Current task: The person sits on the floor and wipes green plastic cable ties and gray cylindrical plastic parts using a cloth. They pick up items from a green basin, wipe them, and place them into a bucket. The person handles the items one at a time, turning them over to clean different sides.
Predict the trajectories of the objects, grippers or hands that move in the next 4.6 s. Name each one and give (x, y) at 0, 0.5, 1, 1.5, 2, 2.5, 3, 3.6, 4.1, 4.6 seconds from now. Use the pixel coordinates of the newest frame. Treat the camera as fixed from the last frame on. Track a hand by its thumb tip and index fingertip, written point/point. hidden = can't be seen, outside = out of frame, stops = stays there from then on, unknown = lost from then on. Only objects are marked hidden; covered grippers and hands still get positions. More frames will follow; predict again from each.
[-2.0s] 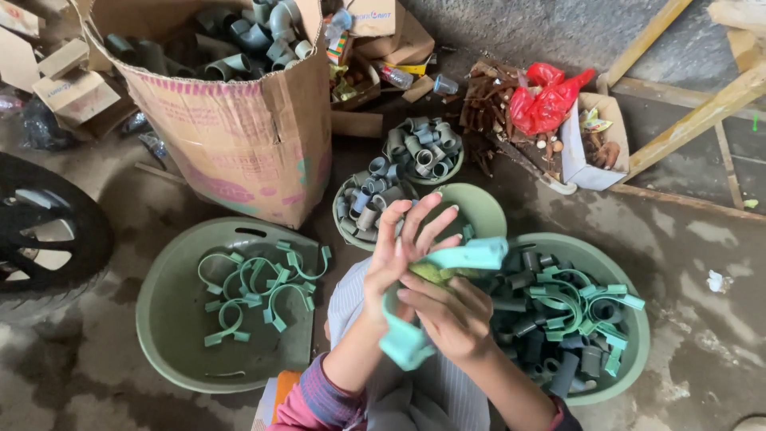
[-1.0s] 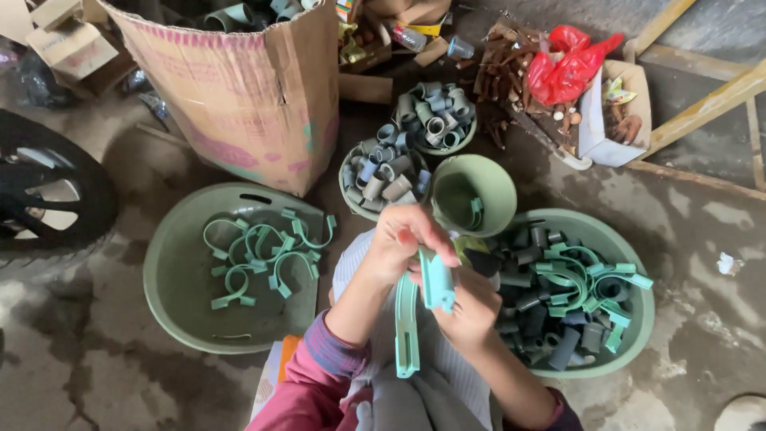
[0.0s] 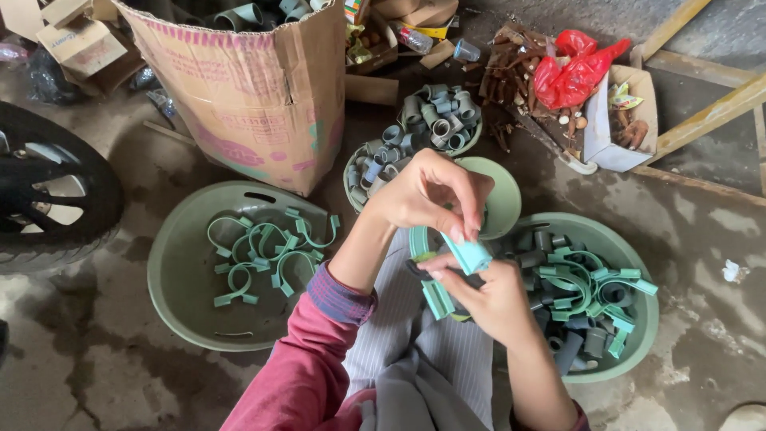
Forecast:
green curved plastic clamp: (437, 257) (421, 251) (414, 225) (431, 230) (406, 239) (426, 277) (464, 217) (477, 204) (469, 208) (469, 208)
lime green and dark gray cloth: (436, 273) (453, 302) (455, 266) (457, 273) (440, 269) (474, 278) (491, 251) (483, 240) (478, 226) (392, 198)
left hand: (467, 245)/(475, 226) (451, 239)/(452, 219) (379, 173)/(439, 151) (388, 215)/(427, 200) (362, 197)/(386, 199) (379, 211)/(373, 227) (405, 159)/(408, 193) (462, 192)/(452, 199) (462, 208)/(461, 206) (347, 211)/(357, 203)
right hand: (433, 271)/(426, 266) (433, 300)/(424, 301) (429, 268)/(438, 249) (458, 242)/(461, 244) (412, 267)/(430, 241) (456, 256)/(446, 259) (525, 197)/(514, 204) (510, 215)/(496, 218) (502, 189)/(487, 194) (378, 151)/(360, 172)

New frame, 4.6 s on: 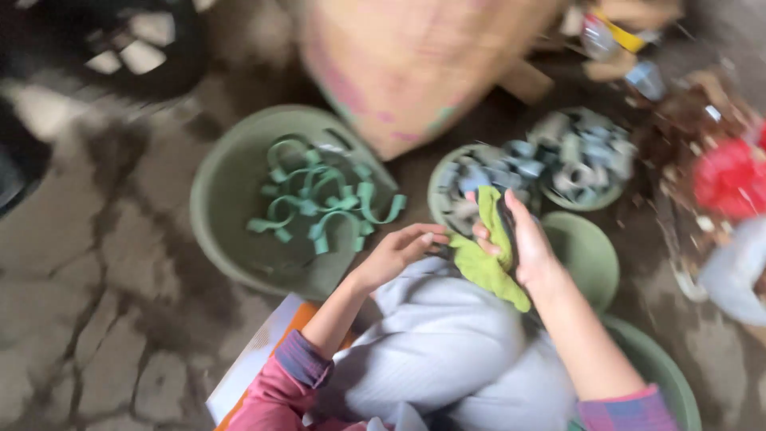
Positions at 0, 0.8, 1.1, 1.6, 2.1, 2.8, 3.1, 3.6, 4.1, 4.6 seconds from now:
lime green and dark gray cloth: (491, 249) (352, 256) (340, 242) (449, 167) (625, 399) outside outside outside outside outside
green curved plastic clamp: (339, 223) (333, 223) (325, 218) (401, 163) (604, 314) (553, 384) (605, 424) (585, 411) (579, 418) (612, 399)
left hand: (433, 237)/(447, 229) (320, 237)/(309, 234) (311, 228)/(304, 238) (384, 198)/(388, 186) (570, 358)/(579, 362) (558, 400)/(537, 420) outside outside outside outside
right hand: (508, 190)/(470, 196) (345, 223)/(363, 218) (327, 214)/(340, 223) (477, 130)/(475, 106) (617, 361)/(630, 358) (621, 422)/(628, 428) (698, 429)/(697, 413) outside outside outside

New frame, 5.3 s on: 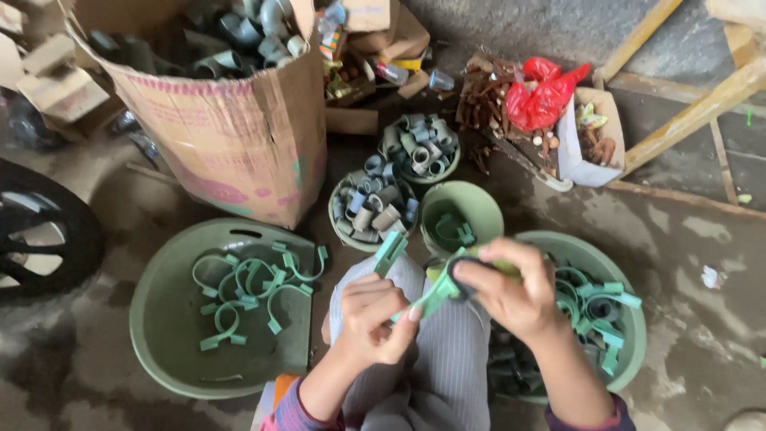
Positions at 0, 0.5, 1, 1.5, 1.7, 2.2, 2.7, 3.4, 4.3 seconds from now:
lime green and dark gray cloth: (469, 271) (460, 270) (459, 272) (458, 276) (469, 260) (457, 276) (428, 299) (417, 296) (424, 270)
green curved plastic clamp: (419, 293) (414, 285) (415, 280) (418, 279) (386, 265) (395, 285) (400, 297) (409, 296) (416, 293)
left hand: (417, 304)/(394, 325) (418, 298)/(402, 313) (414, 290)/(404, 309) (402, 284)/(395, 310) (341, 255)/(360, 279) (352, 245)/(384, 239) (394, 232)/(426, 235) (412, 237)/(434, 225) (397, 244)/(436, 225)
right hand: (461, 270)/(461, 264) (465, 263)/(452, 251) (450, 258)/(443, 252) (462, 262)/(456, 248) (494, 238)/(495, 228) (494, 261)/(483, 253) (414, 316)/(397, 312) (419, 313)/(399, 296) (422, 311)/(408, 263)

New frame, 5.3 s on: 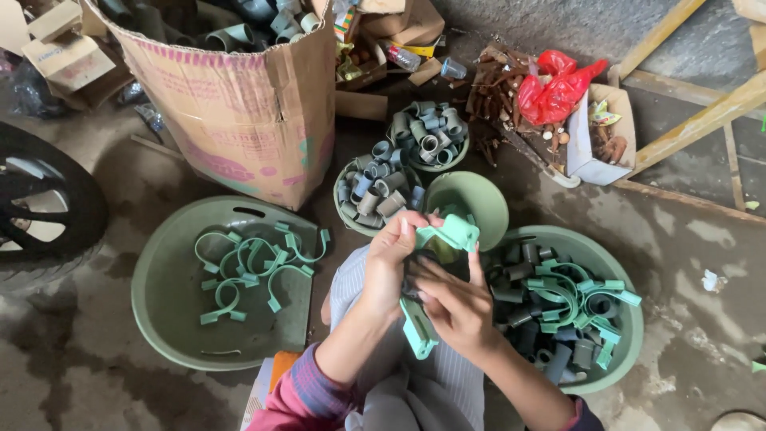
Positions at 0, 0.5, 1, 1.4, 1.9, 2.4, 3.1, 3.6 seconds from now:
lime green and dark gray cloth: (426, 266) (435, 296) (465, 299) (463, 279) (501, 257) (434, 263) (473, 232) (452, 251)
green curved plastic clamp: (421, 273) (425, 241) (424, 245) (413, 240) (416, 252) (433, 274) (432, 274) (449, 276)
left hand: (411, 223)/(424, 229) (418, 198)/(431, 203) (407, 221)/(419, 205) (392, 233)/(404, 207) (407, 212)/(425, 192) (429, 242)/(406, 207) (441, 282)/(427, 310) (420, 302)/(422, 311)
right hand: (427, 287)/(415, 280) (437, 323)/(422, 305) (502, 295)/(461, 273) (500, 271)/(462, 260) (497, 247)/(483, 234) (432, 238)/(426, 229) (448, 251)/(435, 254) (479, 237)/(474, 228)

